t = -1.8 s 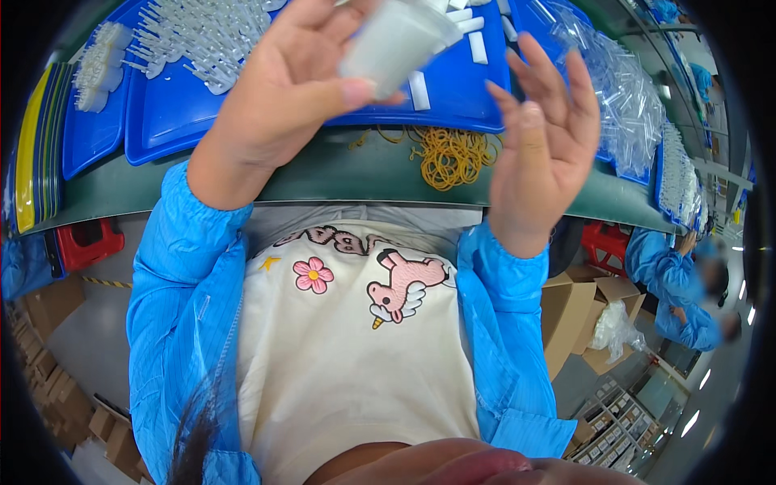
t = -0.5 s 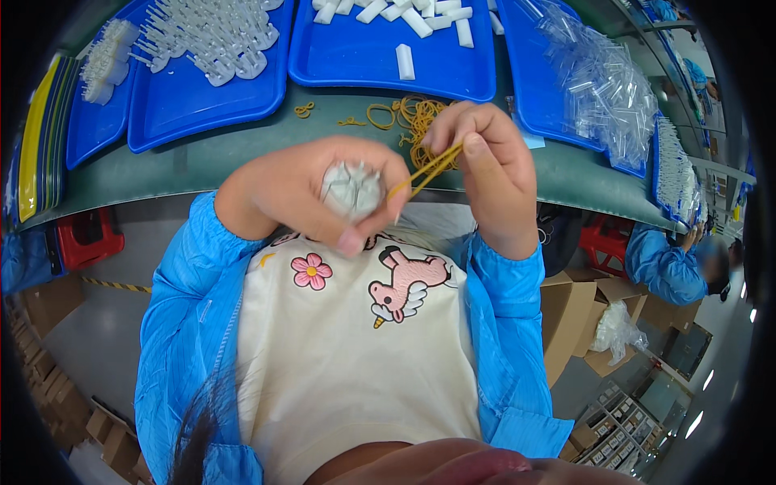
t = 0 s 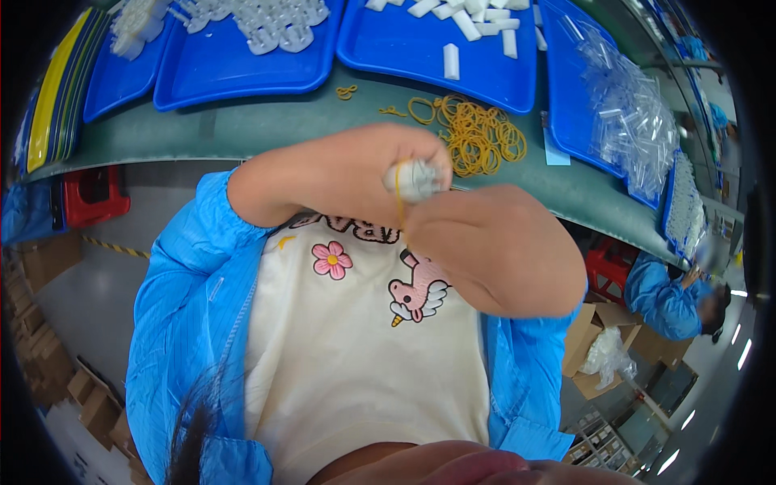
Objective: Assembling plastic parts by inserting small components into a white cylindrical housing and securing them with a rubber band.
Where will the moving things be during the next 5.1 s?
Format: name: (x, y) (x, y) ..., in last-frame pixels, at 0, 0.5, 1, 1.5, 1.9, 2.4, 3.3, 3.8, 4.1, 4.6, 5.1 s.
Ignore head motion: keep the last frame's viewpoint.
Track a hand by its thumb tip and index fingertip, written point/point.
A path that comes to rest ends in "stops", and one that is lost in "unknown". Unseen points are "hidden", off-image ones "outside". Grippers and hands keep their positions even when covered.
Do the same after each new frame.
white cylindrical plastic assembly: (413, 181) (405, 154) (405, 164) (382, 159) (414, 146) (402, 132) (380, 154) (390, 124) (372, 127) (334, 121) (321, 112)
yellow rubber band: (399, 192) (385, 161) (390, 174) (378, 158) (441, 142) (425, 122) (395, 133) (405, 104) (387, 103) (349, 99) (336, 91)
left hand: (412, 236)/(436, 197) (423, 178)/(430, 132) (392, 174)/(432, 112) (386, 185)/(404, 101) (378, 180)/(400, 124) (373, 175)/(384, 123) (359, 209)/(369, 157) (378, 170)/(387, 99) (360, 166)/(365, 99) (286, 165)/(334, 79) (268, 165)/(317, 74)
right hand: (448, 240)/(429, 241) (470, 180)/(470, 150) (383, 182)/(402, 141) (390, 186)/(402, 123) (438, 165)/(451, 112) (438, 145)/(452, 98) (421, 153)/(425, 126) (417, 122)/(434, 95) (393, 128)/(409, 94) (357, 131)/(381, 96) (348, 115)/(358, 78)

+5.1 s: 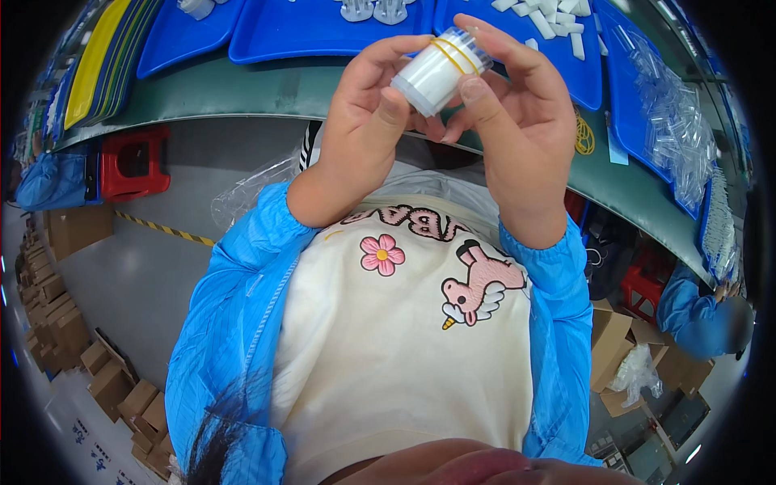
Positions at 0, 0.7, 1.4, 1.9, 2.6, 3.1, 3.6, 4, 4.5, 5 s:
white cylindrical plastic assembly: (439, 72) (415, 79) (174, 20) (194, 10) (207, 20) (202, 5) outside hidden outside outside
yellow rubber band: (456, 55) (427, 63) hidden hidden hidden hidden hidden hidden hidden hidden
left hand: (391, 109)/(422, 43) (391, 130)/(399, 47) (207, 13)/outside outside outside outside unknown
right hand: (468, 77)/(477, 46) (427, 97)/(449, 49) (532, 83)/(531, 57) (539, 79)/(537, 65) (565, 81)/(565, 72) (561, 87)/(561, 78) (626, 158)/(631, 150) (608, 155)/(610, 144) (608, 156)/(627, 135) (611, 155)/(639, 136)

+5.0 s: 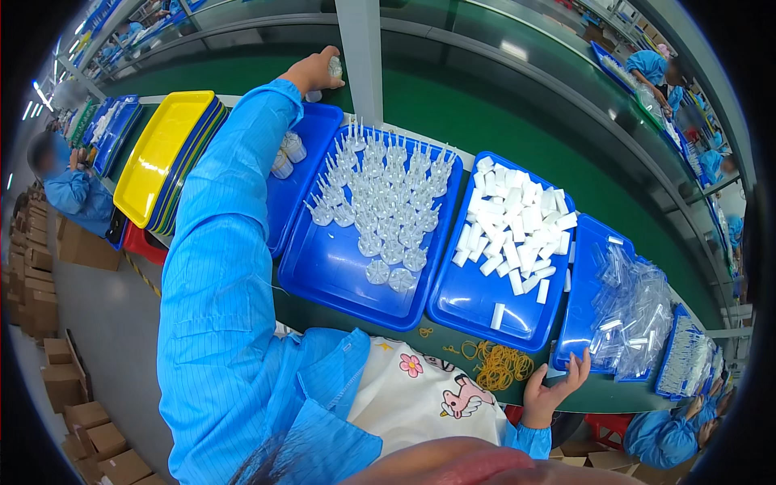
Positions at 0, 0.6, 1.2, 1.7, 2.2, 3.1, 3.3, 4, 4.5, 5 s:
white cylindrical plastic assembly: (314, 93) (40, 350) stops
bunch of banded white assemblies: (333, 69) (97, 175) stops
left hand: (339, 85)/(334, 54) (300, 82)/(301, 35) (285, 95)/(276, 60) (273, 110)/(262, 106) (164, 148)/(137, 136) (148, 404)/(153, 415) (160, 407)/(164, 418) (180, 414)/(183, 423) (186, 414)/(188, 421) (189, 410)/(190, 416)
right hand: (551, 368)/(575, 358) (552, 366)/(575, 356) (554, 364)/(574, 353) (555, 364)/(575, 352) (570, 368)/(591, 361) (635, 366)/(653, 369) (645, 367)/(663, 369) (672, 356)/(687, 356) (683, 367)/(695, 366) (691, 373)/(700, 372)

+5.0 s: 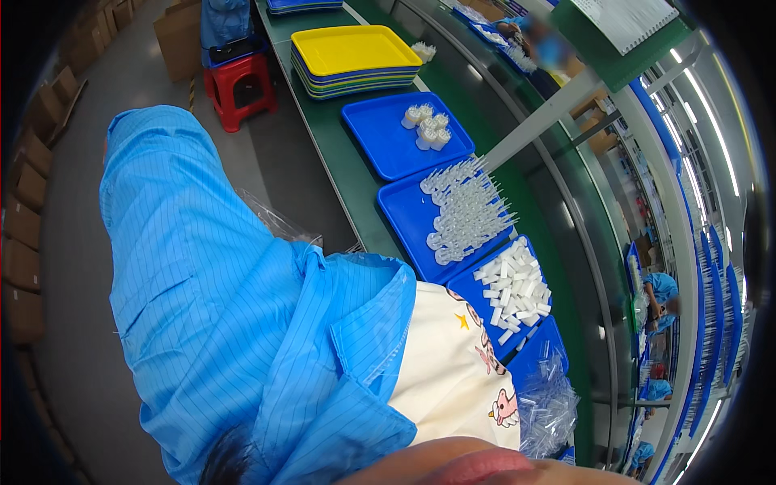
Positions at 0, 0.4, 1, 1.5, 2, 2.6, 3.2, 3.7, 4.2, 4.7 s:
clear pronged plastic holder: hidden hidden hidden hidden hidden hidden (427, 175) (430, 163) (513, 265) (501, 282)
small white wedge insert: (476, 325) (476, 325) (476, 325) (476, 325) (476, 325) (476, 325) (476, 325) (501, 320) (526, 314) (522, 320)
left hand: (154, 223)/(148, 229) (156, 216)/(151, 221) (174, 171)/(170, 176) (172, 161)/(169, 166) (159, 150)/(157, 156) (179, 80)/(183, 82) (419, 174)/(420, 155) (429, 166)/(424, 161) (506, 266)/(509, 257) (493, 291)/(507, 273)
right hand: (575, 473)/(583, 477) outside outside outside outside outside (515, 363)/(518, 362) (482, 317)/(490, 308) (521, 325)/(527, 320) (519, 332)/(529, 329)

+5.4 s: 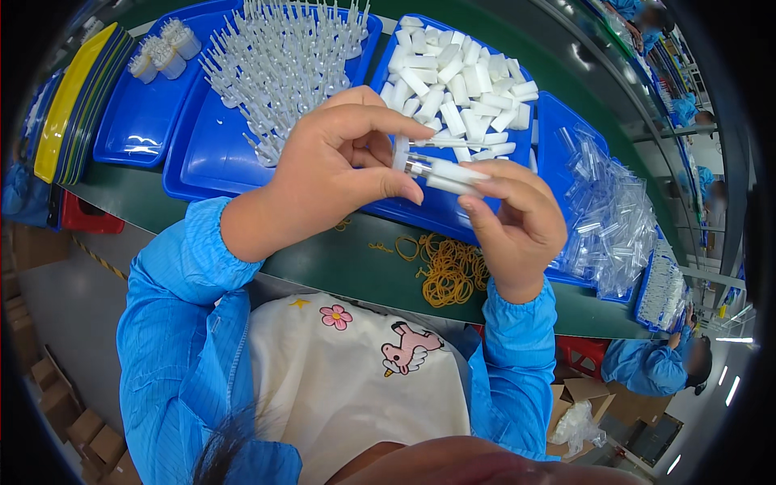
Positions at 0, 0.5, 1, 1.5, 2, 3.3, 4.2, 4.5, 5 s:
clear pronged plastic holder: (427, 161) (412, 137) (415, 128) (418, 138) (421, 150) (423, 148) (408, 138) (393, 137) (383, 136)
small white wedge insert: (456, 178) (421, 152) (422, 140) (427, 155) (429, 167) (425, 172) hidden hidden hidden
small white wedge insert: hidden hidden (493, 144) (499, 145) (466, 162) (428, 158) hidden hidden hidden
small white wedge insert: hidden hidden hidden hidden hidden (503, 157) (412, 127) hidden hidden
left hand: (407, 193)/(421, 138) (406, 155)/(411, 110) (399, 144)/(409, 105) (398, 153)/(413, 112) (399, 174)/(420, 130) (395, 161)/(410, 125) (393, 145)/(402, 111) (368, 141)/(377, 108) (361, 132)/(370, 99)
right hand: (458, 199)/(474, 181) (473, 165)/(484, 144) (497, 164)/(501, 153) (515, 159)/(517, 142) (481, 180)/(485, 158) (505, 171)/(515, 156) (495, 174)/(508, 161) (482, 174)/(485, 162) (486, 160)/(494, 144)

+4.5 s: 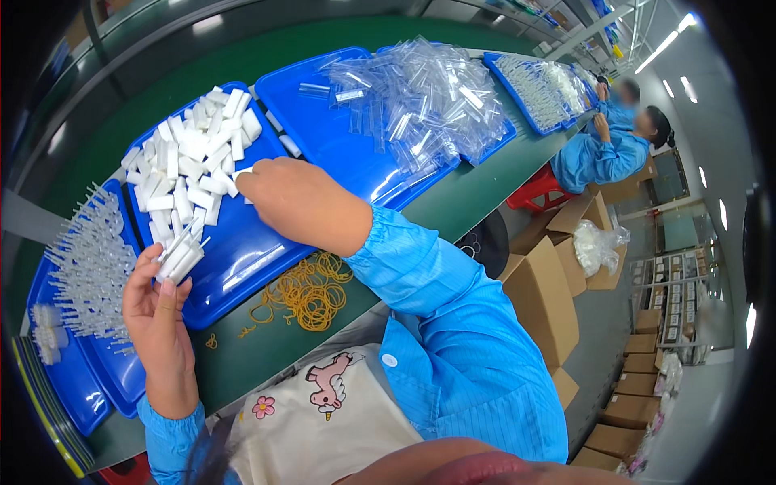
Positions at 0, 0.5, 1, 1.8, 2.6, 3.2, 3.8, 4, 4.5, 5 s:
clear pronged plastic holder: (179, 257) (177, 261) (193, 254) (191, 258) (188, 261) (208, 265) (215, 257) (230, 250) (239, 213) (240, 210)
small white wedge insert: (242, 176) (224, 193) (228, 192) (189, 248) hidden hidden hidden hidden hidden hidden
small white wedge insert: hidden hidden hidden hidden (232, 179) (225, 238) hidden hidden hidden hidden
left hand: (166, 282)/(151, 254) (159, 279)/(146, 250) (184, 283)/(167, 247) (196, 287)/(173, 250) (190, 287)/(167, 247) (210, 295)/(179, 239) (221, 286)/(197, 242) (218, 311)/(180, 262) (48, 319)/(33, 326) (46, 311)/(26, 322)
right hand: (259, 202)/(253, 192) (230, 206)/(225, 188) (242, 201)/(234, 178) (258, 156)/(252, 148) (249, 191)/(236, 180) (249, 235)/(227, 227) (241, 281)/(205, 221) (249, 269)/(221, 233) (243, 218)/(231, 192) (243, 214)/(232, 191)

